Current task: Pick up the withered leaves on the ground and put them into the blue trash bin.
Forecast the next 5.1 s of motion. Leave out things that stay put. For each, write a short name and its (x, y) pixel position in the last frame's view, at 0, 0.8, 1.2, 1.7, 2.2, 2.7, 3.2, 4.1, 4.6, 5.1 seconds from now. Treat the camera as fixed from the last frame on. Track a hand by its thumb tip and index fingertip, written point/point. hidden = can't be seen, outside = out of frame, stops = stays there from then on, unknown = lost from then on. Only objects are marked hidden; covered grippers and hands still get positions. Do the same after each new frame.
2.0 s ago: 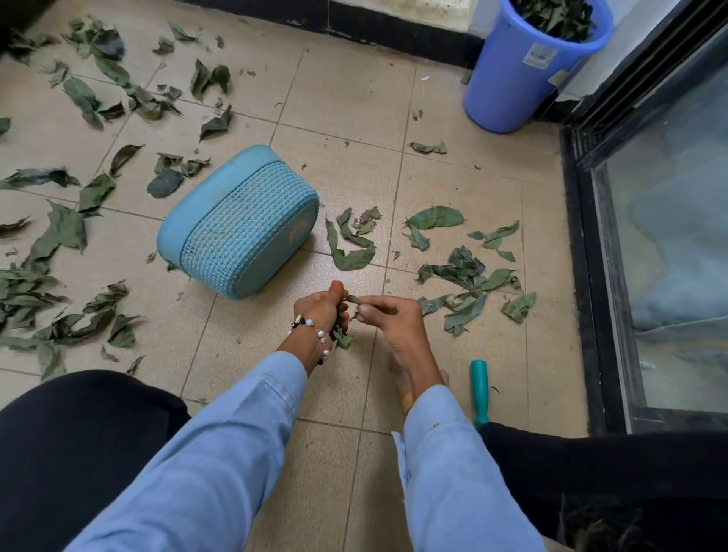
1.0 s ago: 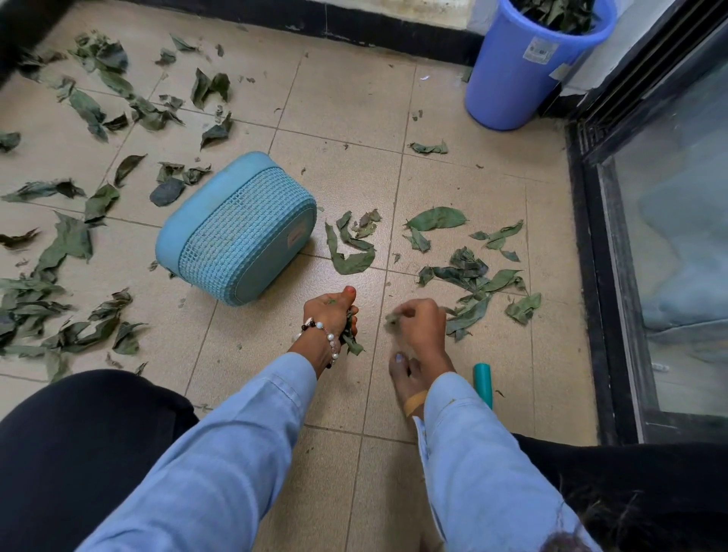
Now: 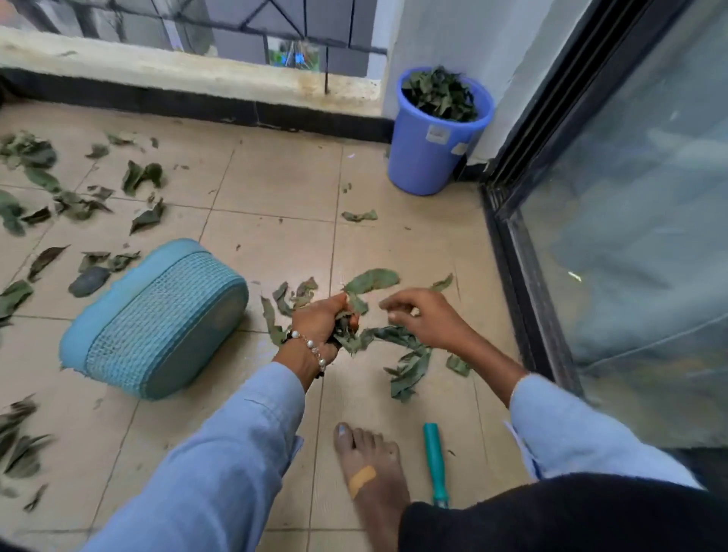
bunch of withered green leaves: (346, 332) (367, 371) (363, 391) (358, 372) (355, 369) (348, 344) (357, 371) (332, 369) (328, 375) (307, 378)
clump of dark crumpled leaves: (401, 327) (401, 327) (401, 327) (401, 327) (401, 327) (401, 327) (401, 327) (400, 343) (399, 349) (376, 343)
left hand: (347, 307)/(348, 309) (363, 321)/(378, 349) (358, 340)/(361, 360) (357, 336)/(353, 353) (356, 337)/(356, 349) (343, 338)/(356, 344) (346, 333)/(351, 350) (321, 335)/(319, 354) (315, 344)/(313, 363) (296, 347)/(294, 367)
right hand: (396, 321)/(385, 308) (376, 345)/(383, 335) (373, 362)/(365, 355) (455, 359)/(451, 345) (433, 341)/(433, 330) (354, 351)/(345, 342) (358, 347)/(351, 351) (399, 327)/(387, 321) (394, 352)/(387, 342) (355, 393)/(343, 377)

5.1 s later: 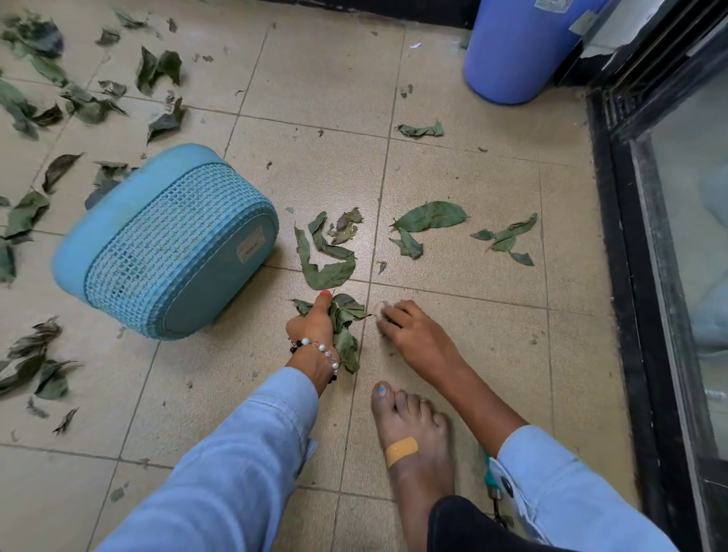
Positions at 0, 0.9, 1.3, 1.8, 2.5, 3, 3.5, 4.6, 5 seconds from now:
bunch of withered green leaves: (345, 328) (328, 308) (408, 119) hidden hidden outside hidden hidden hidden
clump of dark crumpled leaves: (431, 291) (380, 271) hidden hidden hidden hidden hidden hidden hidden
left hand: (333, 291)/(330, 314) (311, 272)/(318, 290) (346, 47)/(372, 97) unknown
right hand: (400, 349)/(387, 329) (375, 273)/(369, 250) (432, 54)/(391, 41) unknown

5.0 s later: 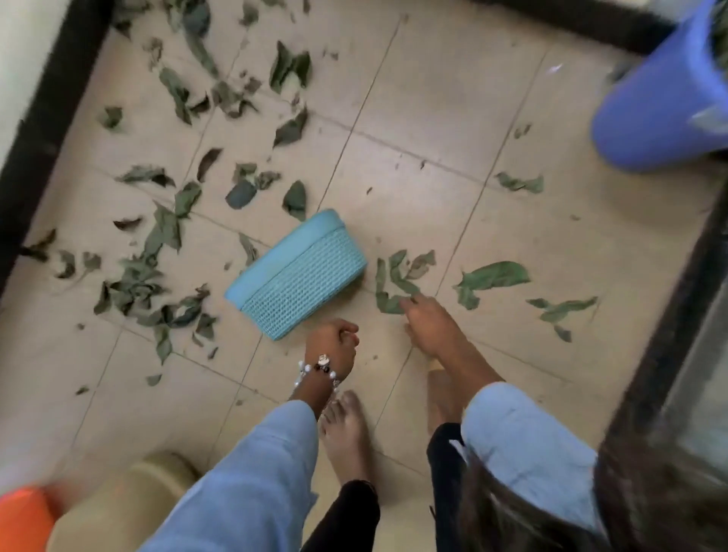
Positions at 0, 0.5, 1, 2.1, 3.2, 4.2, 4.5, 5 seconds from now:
bunch of curled withered leaves: (400, 280) (396, 282) (397, 279) (439, 302) (481, 295) (385, 340) (371, 345) (435, 303)
left hand: (341, 337)/(356, 334) (347, 324)/(359, 320) (383, 288)/(384, 291) (443, 269)/(445, 286) (490, 259)/(496, 285) (392, 305)/(387, 325) (374, 302)/(372, 324) (441, 259)/(441, 288)
right hand: (412, 320)/(399, 299) (378, 288)/(378, 275) (404, 281)/(404, 274) (476, 279)/(479, 272) (525, 296)/(554, 289) (441, 317)/(434, 311) (450, 319)/(444, 312) (439, 283)/(438, 283)

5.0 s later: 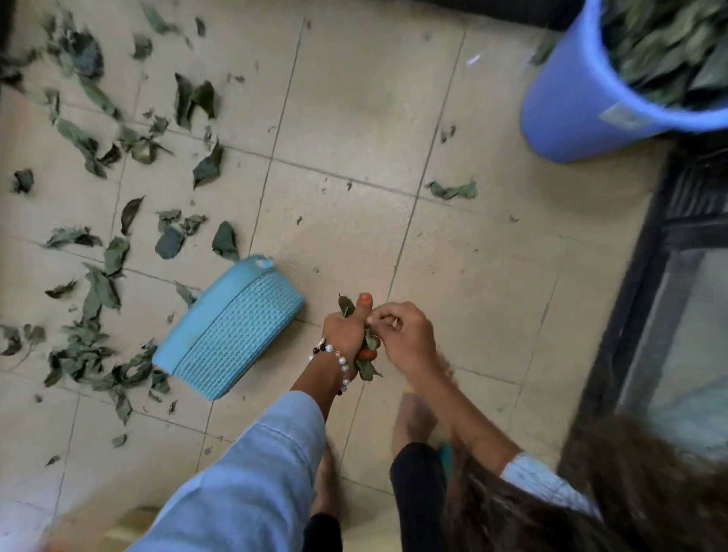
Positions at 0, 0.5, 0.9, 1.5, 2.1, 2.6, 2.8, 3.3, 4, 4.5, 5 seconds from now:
bunch of curled withered leaves: (365, 341) (375, 196) (375, 173) (396, 139) outside hidden hidden hidden hidden hidden hidden
left hand: (368, 291)/(372, 322) (374, 145)/(384, 172) (374, 133)/(383, 155) (387, 95)/(401, 120) outside outside outside unknown
right hand: (369, 318)/(368, 319) (464, 177)/(475, 169) (448, 181)/(442, 181) (431, 115)/(430, 98) outside outside outside unknown

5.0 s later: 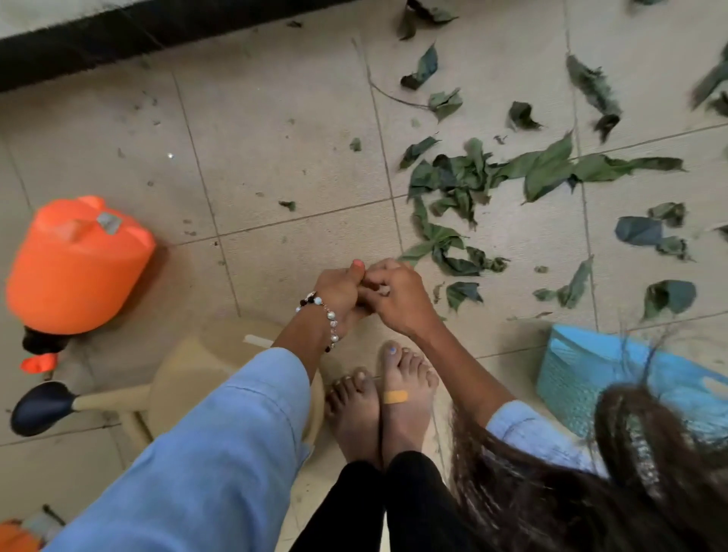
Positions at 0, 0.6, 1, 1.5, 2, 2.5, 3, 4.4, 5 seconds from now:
handful of dry green leaves: (419, 252) (412, 264) (412, 300) (411, 299) (466, 249) (399, 214) (368, 217) (332, 243) (241, 251)
left hand: (361, 265)/(376, 279) (375, 254)/(383, 290) (399, 278)/(409, 302) (404, 263)/(409, 288) (455, 202)/(458, 230) (388, 156)/(391, 197) (361, 178)/(363, 208) (322, 196)/(345, 230) (218, 216)/(235, 232)
right hand: (358, 286)/(358, 282) (403, 286)/(398, 277) (463, 310)/(473, 278) (461, 280)/(456, 274) (511, 261)/(494, 248) (486, 249)/(480, 241) (439, 237)/(431, 233) (431, 230)/(427, 227) (300, 216)/(283, 201)

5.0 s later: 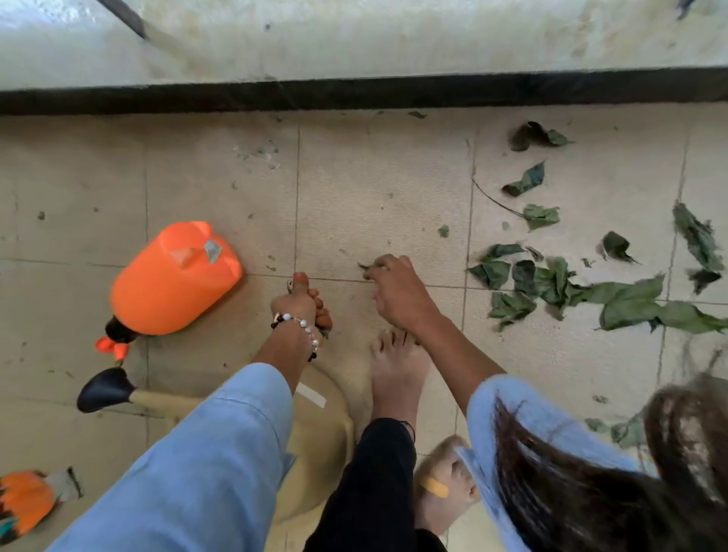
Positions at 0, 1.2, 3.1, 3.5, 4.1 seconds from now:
handful of dry green leaves: (320, 316) (503, 332) (493, 163) (500, 214) (531, 220)
left hand: (303, 272)/(316, 293) (587, 224)/(524, 284) (537, 142)/(521, 157) (573, 138)/(514, 209) (577, 164)/(568, 189)
right hand: (375, 289)/(363, 270) (561, 326)/(507, 296) (542, 239)/(565, 223) (586, 244)/(603, 219) (574, 264)/(585, 237)

